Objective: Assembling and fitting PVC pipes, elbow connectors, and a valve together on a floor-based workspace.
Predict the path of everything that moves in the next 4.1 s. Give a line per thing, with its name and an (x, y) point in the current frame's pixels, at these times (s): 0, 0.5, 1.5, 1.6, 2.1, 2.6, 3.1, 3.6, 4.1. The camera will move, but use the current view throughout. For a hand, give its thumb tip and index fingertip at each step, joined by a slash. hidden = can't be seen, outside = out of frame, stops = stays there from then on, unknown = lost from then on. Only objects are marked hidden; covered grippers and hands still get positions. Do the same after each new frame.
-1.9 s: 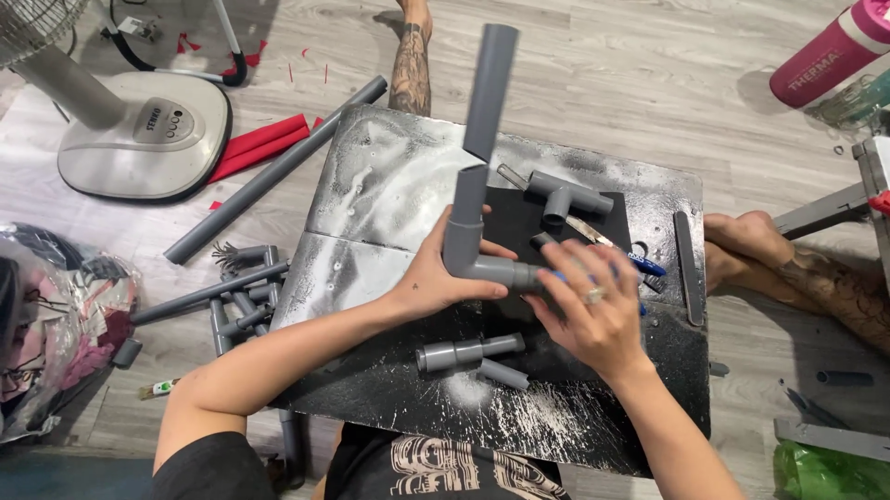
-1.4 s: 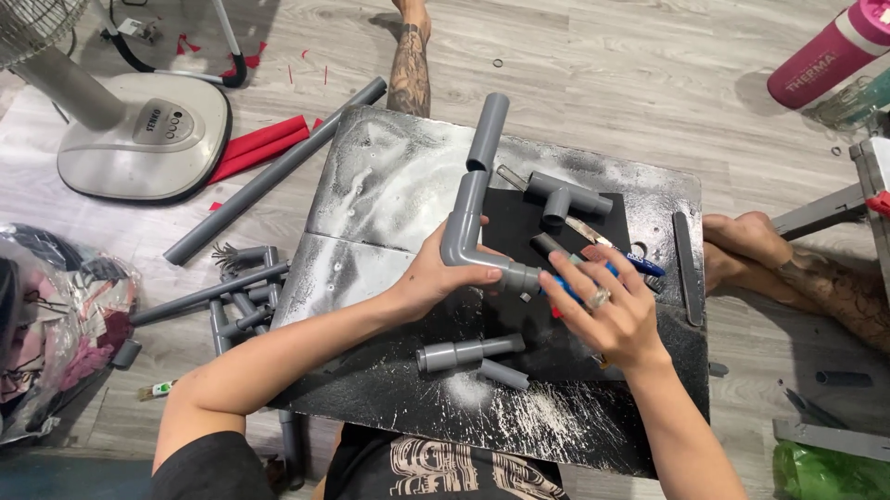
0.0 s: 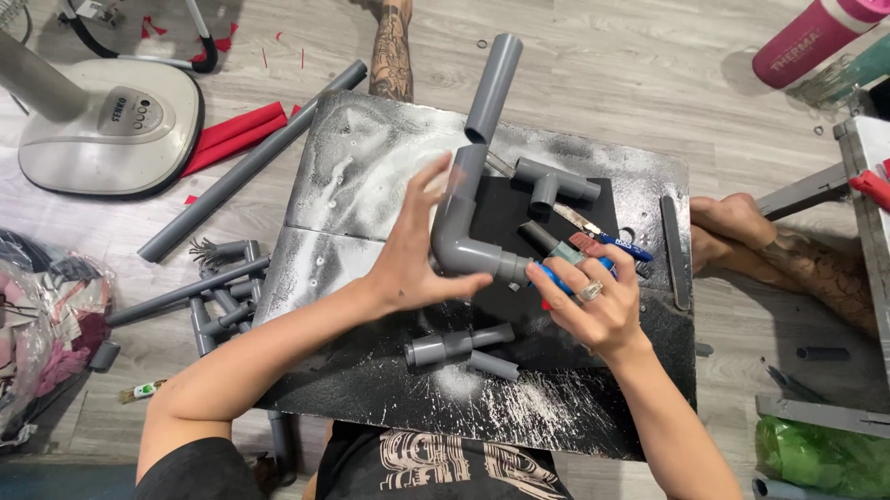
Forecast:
grey notched PVC pipe with elbow: (459, 203) (436, 211) (419, 224) (420, 223) (416, 224) (416, 224) (440, 218) (428, 222) (426, 225)
blue plastic valve with red handle: (553, 276) (530, 286) (518, 282) (518, 282) (518, 282) (518, 282) (521, 289) stops
left hand: (499, 280)/(465, 170) (486, 296)/(500, 264) (474, 290)/(472, 262) (475, 292)/(474, 264) (569, 345)/(611, 372) (565, 399)/(602, 397) (488, 296)/(472, 267) (486, 292)/(483, 264) (489, 296)/(487, 266)
right hand: (552, 283)/(529, 264) (531, 294)/(508, 281) (538, 264)/(539, 244) (553, 236)/(558, 233) (562, 182)/(553, 171) (493, 194)/(490, 188) (507, 296)/(513, 277) (503, 296)/(503, 268) (503, 299)/(503, 267)

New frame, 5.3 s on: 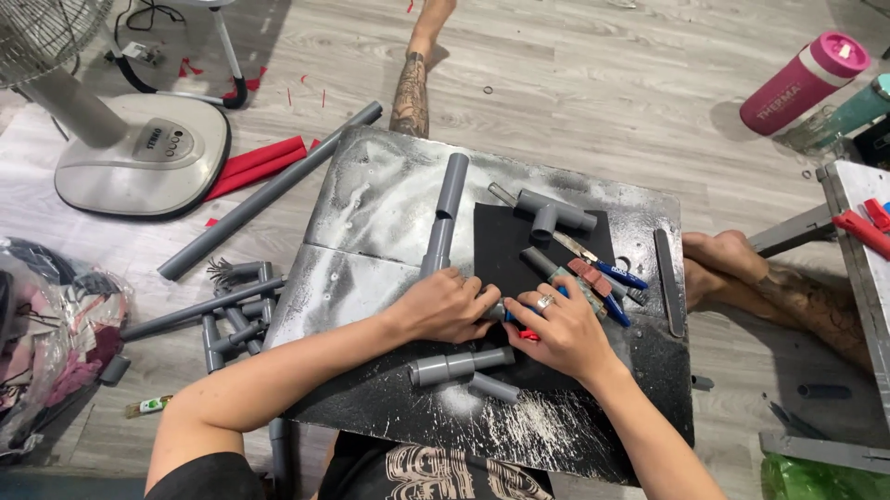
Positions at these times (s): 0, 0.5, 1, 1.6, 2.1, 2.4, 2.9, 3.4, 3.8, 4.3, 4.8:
blue plastic valve with red handle: (517, 317) (518, 318) (523, 316) (522, 314) (519, 312) (517, 312) (516, 312) (523, 300) stops
right hand: (506, 315)/(506, 300) (505, 314)/(502, 299) (507, 313)/(508, 301) (508, 312)/(509, 301) (508, 311)/(509, 299) (505, 312)/(507, 296) (501, 318)/(504, 298) (519, 301)/(511, 307) (519, 303)/(511, 307) (514, 303)/(512, 306) (537, 305)/(513, 296)

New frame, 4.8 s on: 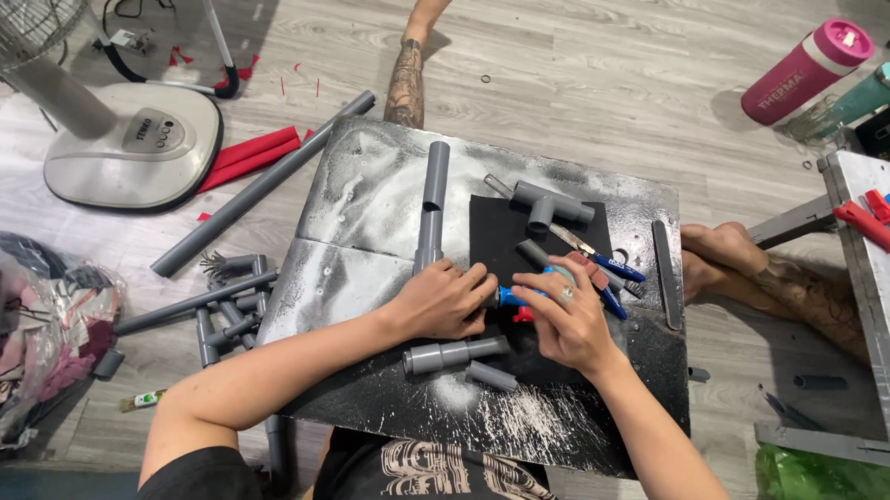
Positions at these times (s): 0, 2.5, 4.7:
left hand: (477, 309)/(487, 277) (270, 12)/outside (468, 195)/(461, 158)
right hand: (533, 297)/(509, 288) outside (589, 198)/(600, 180)

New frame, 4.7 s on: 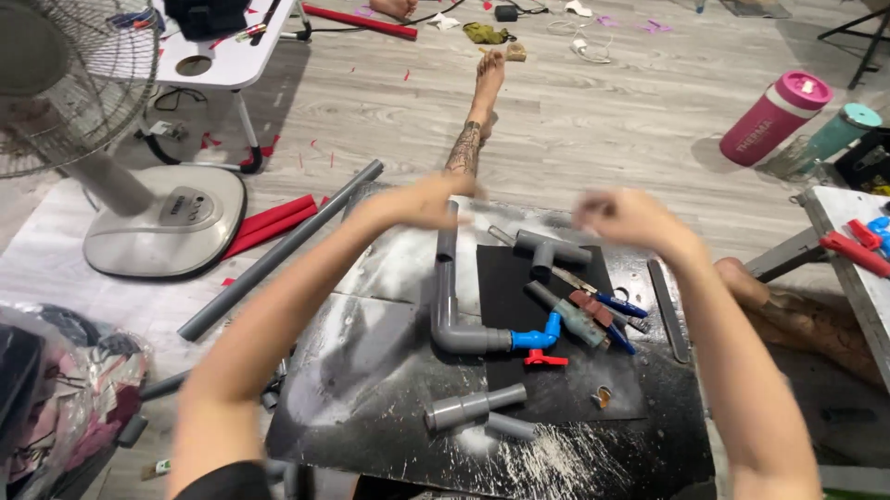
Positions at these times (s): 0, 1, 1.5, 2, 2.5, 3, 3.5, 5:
blue plastic valve with red handle: (535, 339) (524, 356) (520, 363) (524, 358) (529, 356) (518, 361) stops
left hand: (467, 239)/(460, 209) (496, 370)/(498, 338) (490, 367)/(494, 339) (492, 365)/(495, 332) (487, 360)/(494, 328) (488, 369)/(491, 341) (483, 368)/(481, 347) (486, 373)/(482, 345)
right hand: (580, 241)/(589, 224) (513, 366)/(515, 345) (507, 365)/(511, 344) (509, 364)/(515, 344) (514, 361)/(516, 340) (504, 368)/(506, 347) stops

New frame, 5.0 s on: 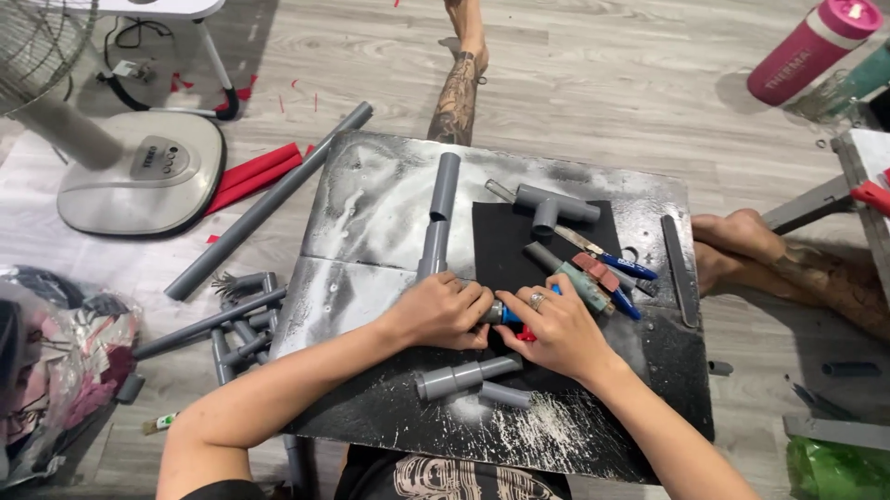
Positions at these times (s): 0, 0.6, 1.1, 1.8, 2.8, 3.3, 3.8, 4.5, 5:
grey notched PVC pipe with elbow: (434, 251) (434, 247) (445, 243) (417, 226) (419, 235) (415, 229) (421, 235) (417, 229) (412, 229)
blue plastic valve with red handle: (513, 315) (517, 320) (521, 323) (522, 297) (516, 301) (528, 287) (528, 300) (522, 297) (520, 291)
left hand: (484, 322)/(481, 294) (482, 316)/(477, 292) (483, 326)/(499, 290) (475, 288)/(468, 269) (473, 307)/(458, 279) (475, 290)/(468, 277) (477, 307)/(469, 284) (472, 299)/(464, 279) (470, 283)/(466, 269)
right hand: (498, 318)/(502, 295) (503, 311)/(498, 287) (499, 328)/(506, 302) (537, 295)/(552, 237) (539, 303)/(535, 287) (551, 284)/(557, 246) (545, 301)/(551, 258) (538, 304)/(542, 277) (547, 286)/(540, 257)

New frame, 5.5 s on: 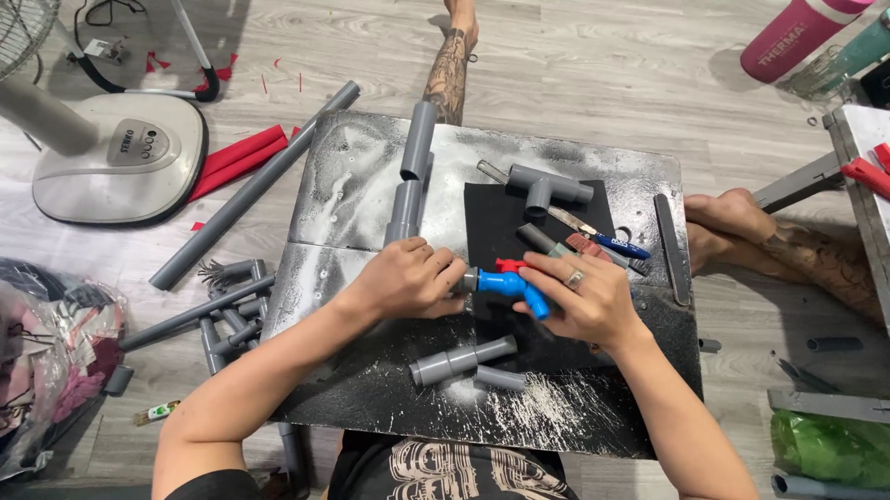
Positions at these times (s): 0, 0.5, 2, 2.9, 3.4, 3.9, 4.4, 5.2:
grey notched PVC pipe with elbow: (403, 218) (404, 219) (425, 246) (424, 245) (424, 245) (424, 245) (435, 223) (413, 219)
blue plastic valve with red handle: (509, 285) (514, 281) (517, 310) (513, 308) (513, 308) (513, 308) (512, 302) (511, 292)
left hand: (468, 291)/(446, 267) (464, 287)/(452, 266) (476, 317)/(464, 293) (478, 111)/(475, 115) (456, 118)/(461, 121) (481, 137)/(480, 153) (481, 279)/(473, 275) (467, 295)/(469, 262)
right hand: (518, 300)/(520, 268) (551, 273)/(534, 243) (544, 267)/(516, 273) (507, 120)/(512, 125) (514, 128)/(516, 140) (511, 151)/(524, 163) (495, 284)/(504, 292) (495, 291)/(482, 263)

